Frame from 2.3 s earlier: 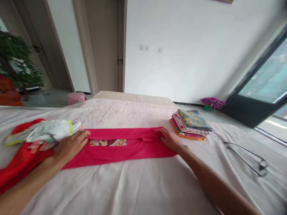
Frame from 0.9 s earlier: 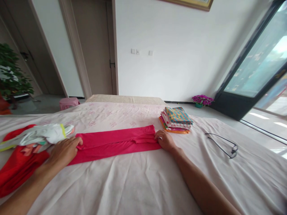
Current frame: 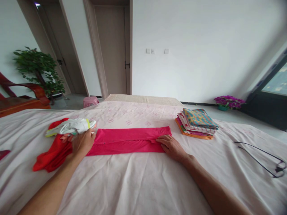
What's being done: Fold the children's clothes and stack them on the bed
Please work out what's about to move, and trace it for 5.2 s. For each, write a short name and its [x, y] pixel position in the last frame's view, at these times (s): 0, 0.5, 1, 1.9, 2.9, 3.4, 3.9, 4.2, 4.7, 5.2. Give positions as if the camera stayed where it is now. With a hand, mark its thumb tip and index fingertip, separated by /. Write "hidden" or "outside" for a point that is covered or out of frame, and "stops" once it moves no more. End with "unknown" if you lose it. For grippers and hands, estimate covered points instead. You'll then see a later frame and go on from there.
left hand: [94, 133]/[94, 132] [96, 132]/[100, 128] [108, 140]/[108, 132] unknown
right hand: [162, 145]/[155, 141] [163, 145]/[155, 141] [170, 140]/[164, 137] [157, 148]/[155, 137] [168, 151]/[165, 139] [176, 149]/[171, 142] [179, 147]/[172, 146] [179, 146]/[172, 144] [180, 147]/[174, 145] [180, 137]/[175, 132]

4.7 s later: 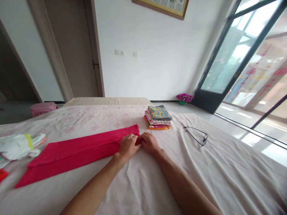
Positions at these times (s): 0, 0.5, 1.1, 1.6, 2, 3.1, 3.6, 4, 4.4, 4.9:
bright pink child's shirt: [93, 149] [97, 147] [97, 147] [96, 146] [92, 149] [96, 147] [96, 147] [96, 147] [105, 145] [114, 142]
left hand: [140, 143]/[138, 139] [133, 133]/[133, 133] [136, 138]/[137, 137] [134, 134]/[137, 135] [124, 143]/[125, 144] [39, 156]/[34, 160] [43, 155]/[32, 165] [46, 153]/[45, 156] [74, 141]/[76, 137] [100, 141]/[99, 135]
right hand: [144, 140]/[139, 140] [145, 131]/[142, 128] [138, 126]/[137, 126] [142, 126]/[139, 123] [131, 137]/[131, 129] [124, 141]/[124, 133] stops

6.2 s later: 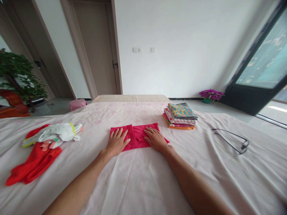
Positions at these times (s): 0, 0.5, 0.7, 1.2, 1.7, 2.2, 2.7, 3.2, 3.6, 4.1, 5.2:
bright pink child's shirt: [137, 137] [137, 136] [136, 136] [134, 137] [133, 137] [140, 135] [149, 136] [152, 133] [153, 135] [152, 135] [151, 133]
left hand: [128, 138]/[126, 129] [137, 147]/[137, 135] [128, 138]/[128, 131] [111, 135]/[110, 133] unknown
right hand: [145, 137]/[143, 130] [145, 137]/[143, 130] [145, 137]/[144, 131] [134, 148]/[132, 147] [134, 145]/[131, 142] [145, 120]/[138, 123] [149, 123]/[147, 123] [160, 132]/[155, 123] [164, 129]/[161, 120] [157, 132]/[156, 126] [172, 145]/[166, 140]

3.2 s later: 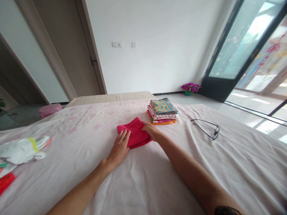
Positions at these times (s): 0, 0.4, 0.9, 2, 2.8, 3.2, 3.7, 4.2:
left hand: [125, 145]/[131, 131] [129, 133]/[130, 129] [131, 136]/[129, 128] [139, 134]/[140, 134] [139, 135]/[139, 135] [139, 135]/[140, 135] [140, 135]/[141, 135] [143, 137]/[143, 136]
right hand: [141, 131]/[136, 122] [146, 127]/[143, 118] [140, 131]/[140, 124] [155, 143]/[149, 138] [158, 138]/[156, 138] [147, 138]/[153, 144] [149, 136]/[149, 138] [149, 136]/[151, 138]

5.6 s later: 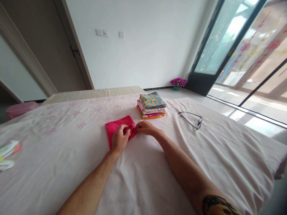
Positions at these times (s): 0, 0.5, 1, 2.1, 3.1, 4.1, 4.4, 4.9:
left hand: [129, 129]/[128, 128] [134, 135]/[135, 130] [123, 128]/[125, 125] [125, 138]/[124, 138] [123, 132]/[123, 133] [126, 134]/[126, 134] [126, 140]/[127, 138] [125, 140]/[127, 136]
right hand: [136, 131]/[137, 132] [139, 132]/[141, 133] [129, 123]/[126, 117] [135, 137]/[130, 135] [132, 136]/[129, 133] [131, 135]/[128, 132] [137, 133]/[130, 133] [127, 133]/[125, 124]

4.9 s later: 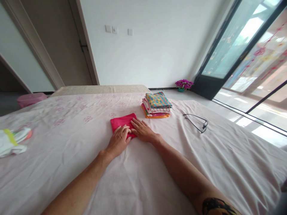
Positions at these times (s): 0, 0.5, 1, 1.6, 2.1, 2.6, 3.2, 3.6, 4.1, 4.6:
bright pink child's shirt: [125, 125] [127, 128] [126, 128] [125, 128] [130, 113] [136, 94] [157, 94] [159, 96] stops
left hand: [130, 136]/[132, 133] [103, 139]/[108, 135] [90, 140]/[96, 136] [91, 140]/[97, 138] [91, 140]/[98, 138] [92, 140]/[98, 138] [95, 139]/[99, 137] stops
right hand: [132, 130]/[130, 121] [143, 120]/[140, 117] unknown

